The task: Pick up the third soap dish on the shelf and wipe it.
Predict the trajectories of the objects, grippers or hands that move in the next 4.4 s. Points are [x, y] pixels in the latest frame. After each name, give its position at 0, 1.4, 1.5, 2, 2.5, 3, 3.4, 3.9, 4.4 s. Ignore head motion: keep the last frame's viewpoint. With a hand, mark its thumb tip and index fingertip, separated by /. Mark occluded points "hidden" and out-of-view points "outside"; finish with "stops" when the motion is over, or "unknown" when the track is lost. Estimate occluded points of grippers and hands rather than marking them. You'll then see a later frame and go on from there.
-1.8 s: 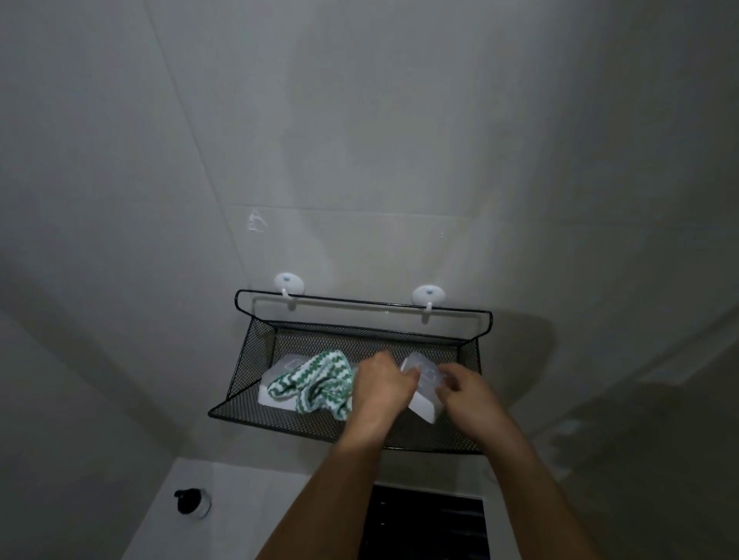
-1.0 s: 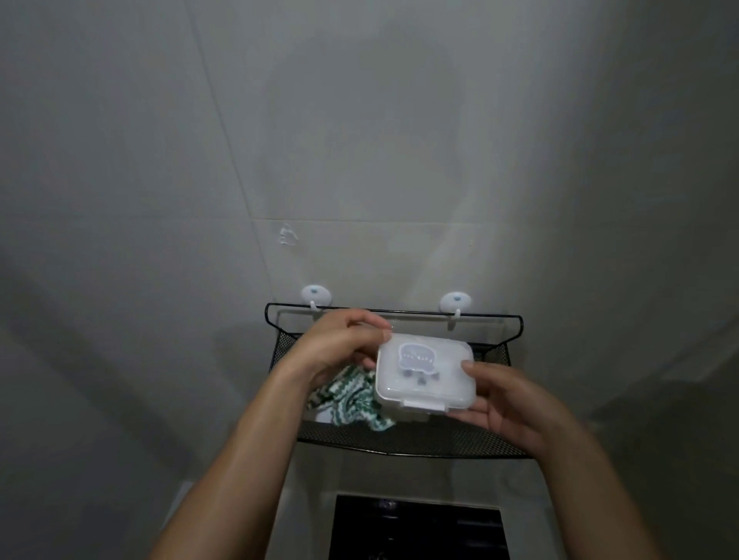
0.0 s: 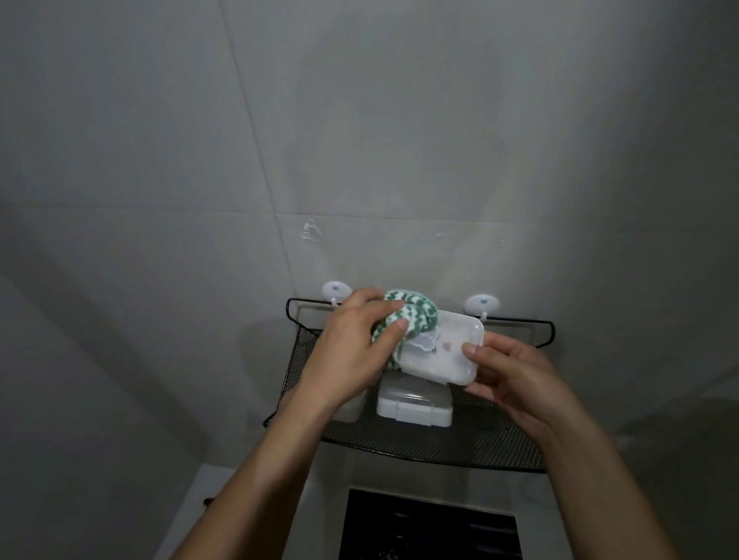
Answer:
white soap dish with clear hinged lid: [440, 346] [427, 354] [432, 350] [449, 324] [438, 326] [477, 310] [496, 298] [474, 319] [453, 327]
green and white striped cloth: [409, 316] [413, 309] [407, 304] [411, 309] [403, 301] [440, 320] [464, 324] [418, 340] [395, 342]
left hand: [405, 320]/[402, 299] [419, 302]/[428, 296] [410, 295]/[417, 287] [412, 323]/[406, 298] [402, 305]/[406, 280] [433, 335]/[434, 310] [467, 365]/[470, 341] [426, 323]/[422, 296] [416, 332]/[403, 305]
right hand: [462, 353]/[452, 338] [464, 360]/[447, 342] [471, 355]/[453, 339] [469, 331]/[458, 321] [462, 329]/[449, 324] [486, 328]/[477, 309] [489, 314]/[468, 310] [483, 321]/[469, 312] [463, 329]/[459, 319]

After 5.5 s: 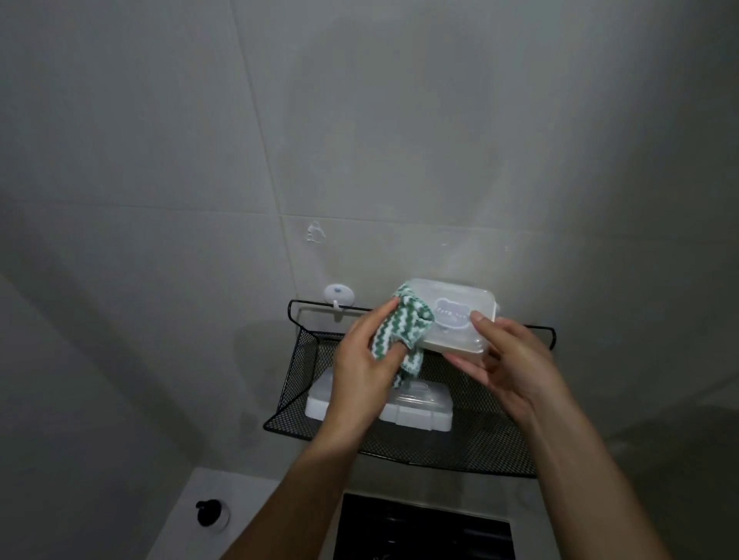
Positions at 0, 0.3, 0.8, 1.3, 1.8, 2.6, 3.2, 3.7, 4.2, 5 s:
white soap dish with clear hinged lid: [451, 316] [448, 322] [436, 331] [437, 337] [433, 356] [435, 333] [447, 322] [454, 315] [447, 309] [439, 331]
green and white striped cloth: [405, 328] [405, 321] [380, 340] [420, 301] [433, 310] [436, 292] [445, 293] [430, 285] [426, 278] [440, 279]
left hand: [402, 343]/[399, 296] [404, 338]/[401, 297] [388, 325]/[386, 300] [401, 318]/[407, 285] [427, 322]/[446, 301] [422, 310]/[432, 277] [420, 306]/[434, 272] [408, 297]/[428, 269] [403, 291]/[417, 258] [429, 293]/[448, 273]
right hand: [466, 318]/[471, 318] [465, 316]/[459, 295] [447, 329]/[452, 310] [450, 318]/[457, 313] [438, 343]/[438, 309] [449, 317]/[442, 291] [451, 348]/[455, 290] [457, 332]/[467, 299] [455, 329]/[467, 291] [462, 325]/[447, 304]

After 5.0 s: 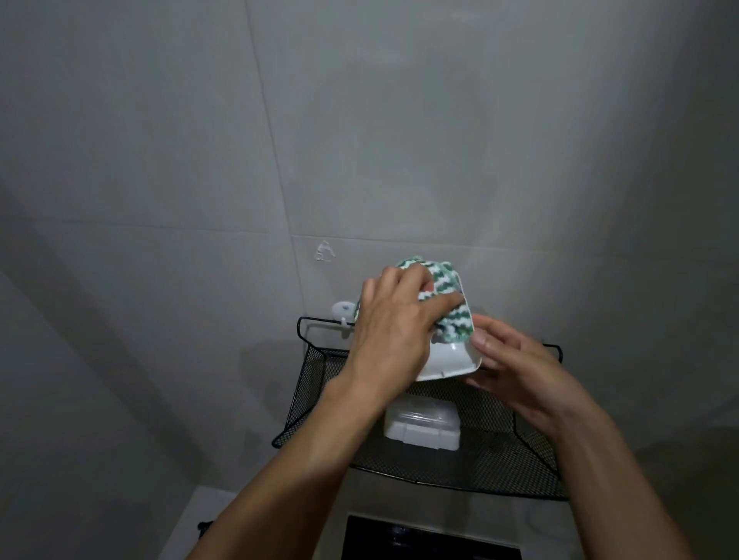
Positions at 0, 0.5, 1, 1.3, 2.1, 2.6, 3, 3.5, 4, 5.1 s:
white soap dish with clear hinged lid: [446, 349] [448, 351] [460, 324] [467, 315] [473, 296] [502, 322] [480, 341] [437, 356] [436, 348] [465, 351]
green and white striped cloth: [447, 299] [457, 295] [450, 287] [457, 285] [486, 363] [423, 362] [434, 424] [406, 423] [406, 423] [430, 426]
left hand: [436, 312]/[454, 292] [450, 304]/[461, 281] [426, 298]/[435, 273] [433, 297]/[439, 276] [462, 357]/[480, 342] [401, 350]/[411, 336] [428, 416]/[423, 403] [432, 355]/[406, 316] [394, 343]/[396, 302] [419, 454]/[422, 403]
right hand: [468, 344]/[453, 322] [450, 355]/[455, 296] [462, 343]/[475, 295] [465, 334]/[489, 288] [482, 325]/[511, 280] [514, 341]/[542, 304] [484, 360]/[509, 314] [442, 388]/[442, 323] [481, 378]/[470, 330] [501, 379]/[497, 345]

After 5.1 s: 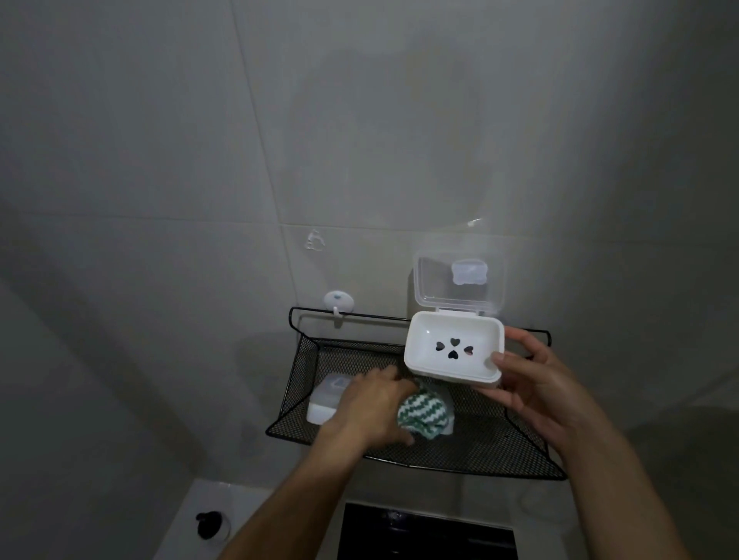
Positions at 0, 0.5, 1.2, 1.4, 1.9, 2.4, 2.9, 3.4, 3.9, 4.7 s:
white soap dish with clear hinged lid: [455, 337] [461, 334] [439, 331] [449, 330] [426, 304] [426, 294] [441, 324] [440, 332] [430, 359] [443, 335]
green and white striped cloth: [423, 412] [394, 354] [411, 320] [420, 314] [463, 326] [452, 359] [454, 368] [404, 341] [427, 333] [409, 371]
left hand: [411, 439]/[414, 390] [380, 353]/[387, 336] [404, 334]/[406, 321] [420, 330]/[422, 322] [456, 322]/[462, 323] [471, 332]/[456, 328] [464, 380]/[459, 356] [405, 357]/[406, 345] [421, 325]/[419, 324] [419, 347]/[405, 337]
right hand: [490, 364]/[486, 331] [494, 361]/[485, 333] [454, 356]/[455, 322] [454, 358]/[454, 324] [457, 353]/[449, 319] [472, 331]/[449, 313] [467, 340]/[453, 329] [471, 336]/[460, 326] [450, 338]/[432, 327] [471, 336]/[465, 331]

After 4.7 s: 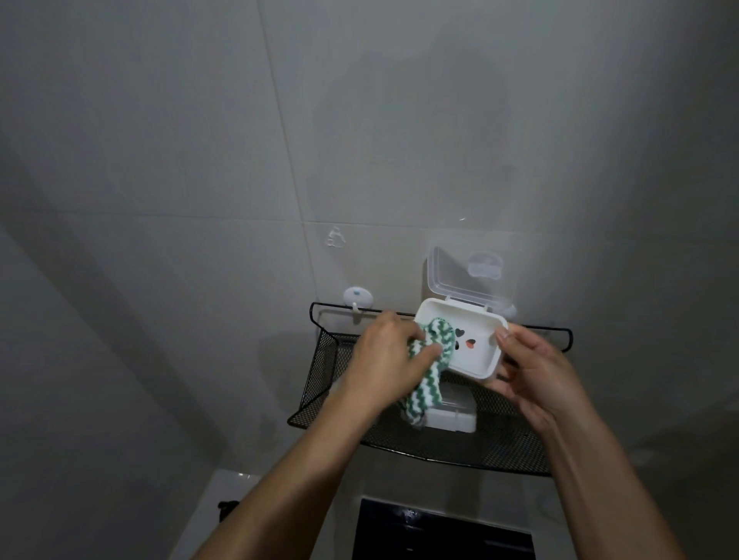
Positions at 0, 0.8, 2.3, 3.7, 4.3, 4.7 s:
white soap dish with clear hinged lid: [462, 330] [478, 352] [450, 295] [462, 285] [459, 280] [467, 272]
green and white striped cloth: [428, 366] [415, 402] [431, 424] [434, 327] [467, 330] [456, 316]
left hand: [438, 342]/[424, 333] [413, 390]/[411, 375] [437, 379]/[432, 362] [430, 330]/[430, 320] [466, 337]/[476, 312] [456, 321]/[448, 320]
right hand: [491, 332]/[485, 327] [509, 338]/[503, 338] [481, 336]/[454, 338] [491, 332]/[466, 325] [483, 331]/[460, 324] [486, 328]/[461, 316]

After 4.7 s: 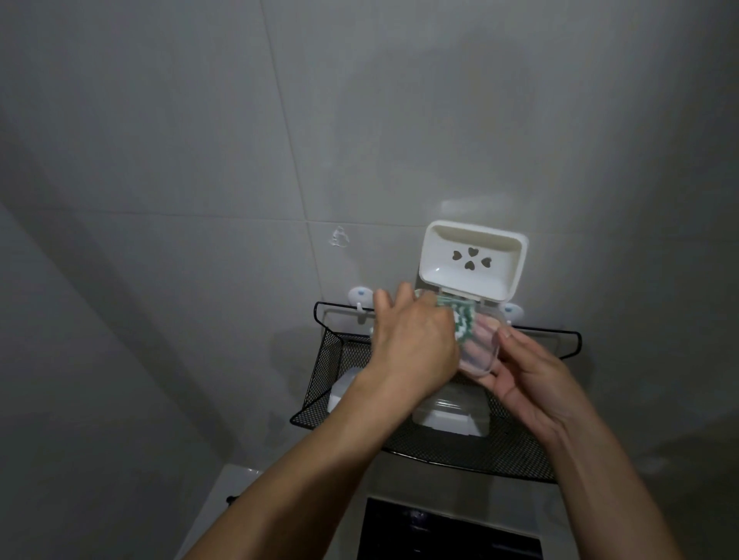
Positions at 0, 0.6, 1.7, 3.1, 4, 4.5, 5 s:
white soap dish with clear hinged lid: [471, 272] [470, 273] [468, 290] [477, 291] [507, 291] [485, 289] [401, 348]
green and white striped cloth: [458, 318] [469, 369] [436, 363] [430, 364] [430, 410] [422, 417] [422, 417]
left hand: [458, 323]/[451, 322] [489, 353]/[495, 338] [436, 355]/[437, 353] [425, 366]/[426, 356] [417, 405]/[427, 386] [426, 355]/[425, 349] [347, 293]/[356, 295]
right hand: [489, 330]/[465, 317] [494, 329]/[467, 322] [495, 342]/[467, 341] [509, 340]/[486, 338] [526, 343]/[505, 336] [479, 351]/[467, 337] [460, 354]/[457, 340]

